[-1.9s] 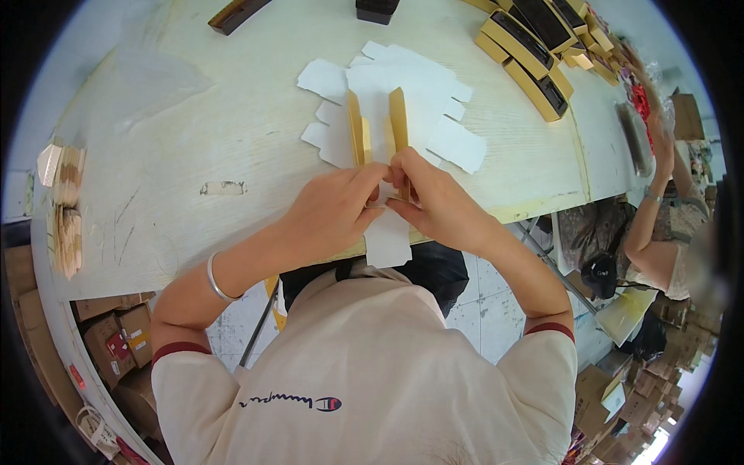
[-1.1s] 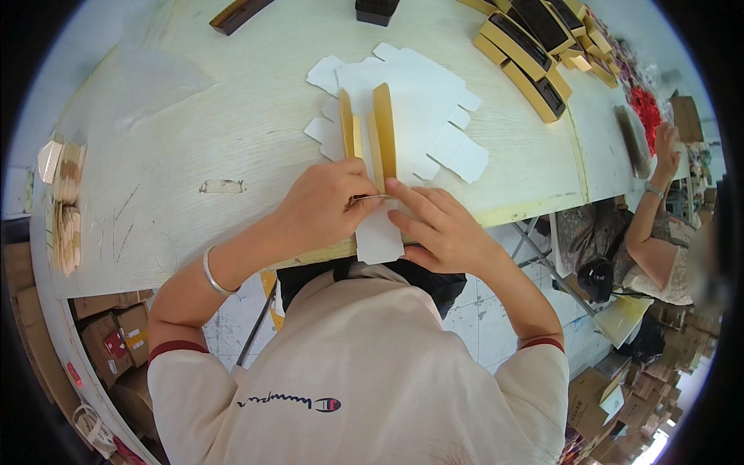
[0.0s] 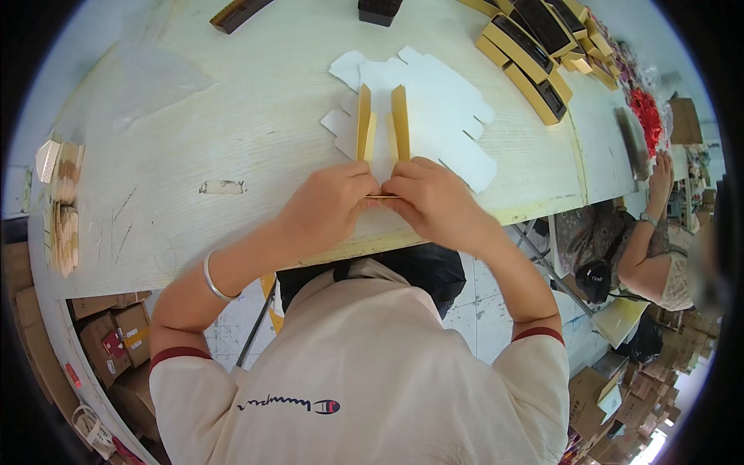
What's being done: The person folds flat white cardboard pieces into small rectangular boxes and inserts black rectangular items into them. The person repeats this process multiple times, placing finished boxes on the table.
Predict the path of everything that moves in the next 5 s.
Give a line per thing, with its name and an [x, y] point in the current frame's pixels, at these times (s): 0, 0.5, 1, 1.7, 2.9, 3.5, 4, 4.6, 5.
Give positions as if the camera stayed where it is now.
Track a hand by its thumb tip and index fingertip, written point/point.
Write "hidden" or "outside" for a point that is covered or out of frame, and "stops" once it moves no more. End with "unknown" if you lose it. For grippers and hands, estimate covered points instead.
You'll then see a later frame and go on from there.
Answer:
gold and white cardboard box: [384, 145] [397, 154] [389, 121] [382, 146] [353, 126] [358, 124] [341, 115] [318, 111] [350, 127]
dark plastic tray insert: [241, 13] [241, 13] [241, 13] [241, 13] [241, 13] [241, 13] [241, 13] [244, 25] [419, 133]
left hand: [366, 201]/[367, 194] [373, 199]/[383, 162] [357, 186]/[379, 152] [368, 203]/[365, 189] [360, 166]/[360, 141] [362, 178]/[354, 173] [342, 171]/[333, 136] [338, 167]/[331, 116] [343, 172]/[347, 101]
right hand: [399, 209]/[387, 194] [385, 207]/[377, 176] [399, 203]/[409, 190] [407, 206]/[408, 190] [386, 174]/[380, 153] [380, 182]/[377, 168] [354, 30]/[347, 13] [260, 2]/[265, 11] [397, 118]/[419, 117]

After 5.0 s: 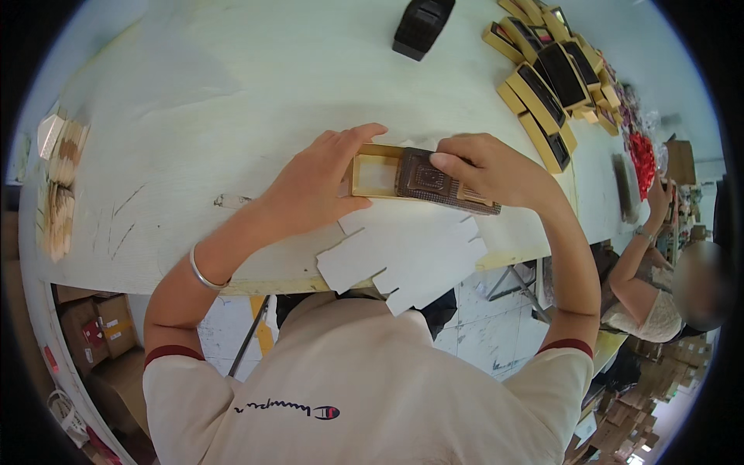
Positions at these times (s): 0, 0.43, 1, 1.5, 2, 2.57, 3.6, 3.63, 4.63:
gold and white cardboard box: [393, 172] [412, 189] [399, 190] [394, 187] [403, 182] [521, 96] [504, 98] stops
gold and white cardboard box: [407, 238] [407, 238] [407, 238] [407, 238] [407, 238] [407, 218] [413, 183] [414, 195] [383, 176]
dark plastic tray insert: [448, 181] [416, 176] [402, 178] [401, 179] [406, 171] [521, 92] [505, 96] stops
left hand: [365, 204]/[379, 136] [359, 199]/[389, 143] [369, 202]/[400, 137] [378, 207]/[401, 137] [388, 204]/[397, 129] [352, 275]/[375, 214] [381, 219]/[376, 210] [383, 227]/[380, 218] [371, 196]/[362, 190]
right hand: [426, 162]/[442, 160] [452, 194]/[447, 142] [439, 211]/[424, 185] [418, 242]/[420, 175] [420, 210]/[427, 161] [531, 114]/[535, 91] [452, 218]/[454, 204] [462, 217]/[465, 207] [402, 199]/[412, 200]

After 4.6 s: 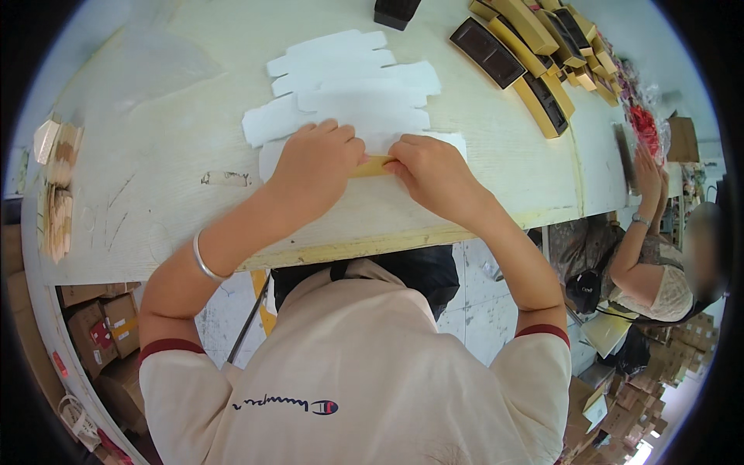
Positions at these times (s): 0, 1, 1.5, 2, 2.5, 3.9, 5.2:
gold and white cardboard box: [366, 139] [387, 177] [372, 159] [370, 169] [388, 173] [386, 161] [383, 184]
left hand: [358, 163]/[348, 159] [381, 180]/[402, 137] [357, 209]/[369, 187] [344, 129]/[354, 100] [347, 220]/[363, 211] [377, 207]/[380, 193] [359, 235]/[367, 196]
right hand: [391, 165]/[401, 166] [417, 197]/[418, 188] [402, 209]/[401, 189] [417, 182]/[403, 176] [407, 226]/[406, 216] [394, 209]/[407, 188] [425, 226]/[406, 202]

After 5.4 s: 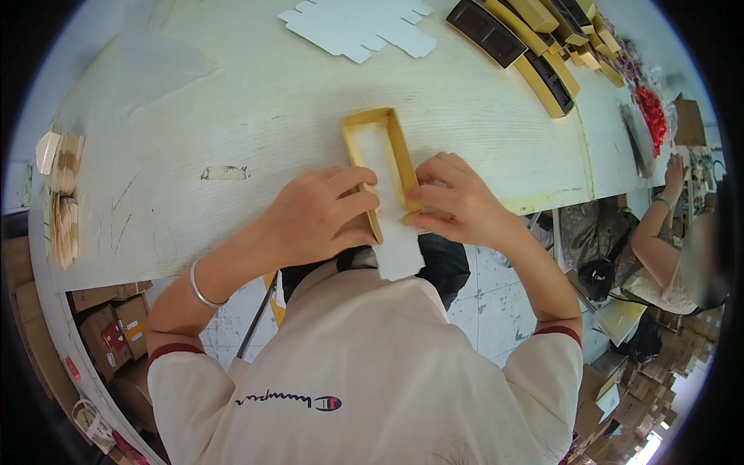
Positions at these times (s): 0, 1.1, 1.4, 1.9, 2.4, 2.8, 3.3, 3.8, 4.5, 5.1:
gold and white cardboard box: [384, 174] [366, 177] [364, 169] [364, 171] [370, 169] [371, 168] [354, 160] [342, 145] [347, 162] [347, 144]
dark plastic tray insert: hidden hidden hidden hidden hidden outside outside outside [352, 144] [350, 131]
left hand: [371, 243]/[367, 210] [354, 229]/[367, 202] [367, 215]/[360, 197] [367, 228]/[363, 212] [366, 229]/[360, 222] [342, 213]/[341, 185] [337, 203]/[332, 145] [330, 196]/[318, 133] [338, 188]/[347, 113] [349, 176]/[361, 111]
right hand: [414, 219]/[410, 199] [382, 227]/[391, 204] [389, 224]/[377, 201] [389, 235]/[378, 206] [391, 236]/[385, 226] [455, 37]/[451, 14] outside outside [406, 182]/[387, 152] [401, 174]/[382, 142]

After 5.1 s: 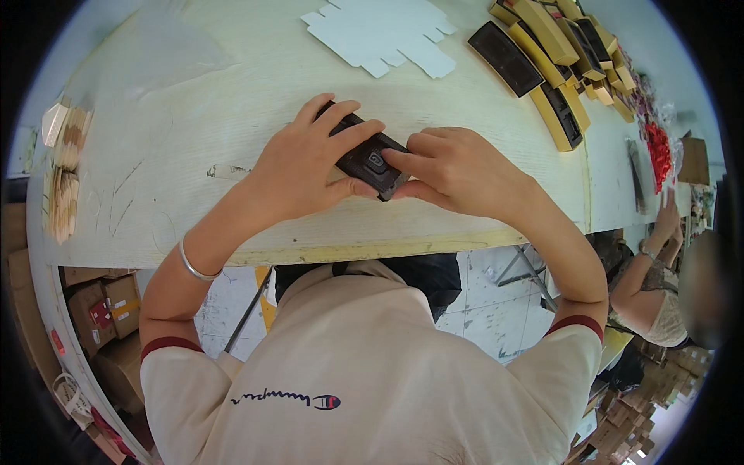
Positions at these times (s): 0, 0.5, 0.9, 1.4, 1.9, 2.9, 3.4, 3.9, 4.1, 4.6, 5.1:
gold and white cardboard box: [358, 160] [349, 150] [349, 146] [352, 165] [370, 165] [503, 111] stops
gold and white cardboard box: [380, 29] [380, 29] [380, 29] [380, 29] [380, 29] [335, 53] [327, 66] [360, 35] [365, 107] [394, 139] [390, 138]
flat white cardboard blanks: hidden hidden hidden hidden hidden hidden hidden hidden [293, 62] [267, 49] [228, 55]
dark plastic tray insert: [364, 149] [353, 138] [354, 133] [355, 153] [372, 153] [508, 105] stops
left hand: [356, 190]/[375, 127] [356, 178]/[367, 121] [358, 179]/[367, 111] [347, 192]/[366, 114] [358, 189]/[374, 127] [337, 105]/[328, 102] [314, 114]/[315, 103] [303, 77]/[319, 60] [309, 145]/[330, 130] [284, 106]/[278, 75] [361, 177]/[375, 155]
right hand: [407, 194]/[393, 161] [394, 177]/[377, 150] [399, 177]/[389, 147] [365, 218]/[381, 125] [408, 193]/[401, 155] [463, 143]/[466, 114] [371, 116]/[365, 95] [412, 67]/[404, 39] [419, 158]/[407, 136] [459, 207]/[459, 192] [418, 197]/[418, 171]

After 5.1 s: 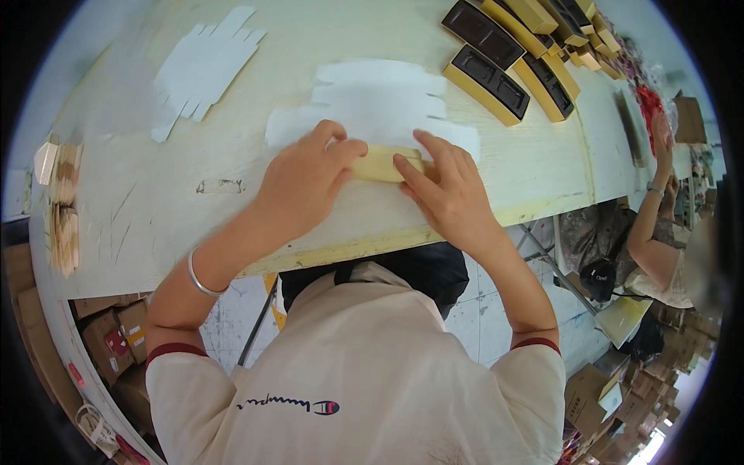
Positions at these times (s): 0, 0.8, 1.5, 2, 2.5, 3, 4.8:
gold and white cardboard box: [374, 130] [378, 98] [369, 186] [360, 180] [350, 194] [344, 178] [346, 160]
left hand: [349, 173]/[359, 149] [361, 119]/[362, 105] [354, 150]/[383, 133] [357, 240]/[372, 207] [345, 225]/[347, 215] [313, 188]/[342, 152] [358, 202]/[356, 188]
right hand: [409, 186]/[405, 160] [386, 141]/[404, 144] [408, 247]/[402, 231] [396, 197]/[399, 185] [400, 214]/[395, 204] [385, 181]/[374, 173] [379, 216]/[371, 199]

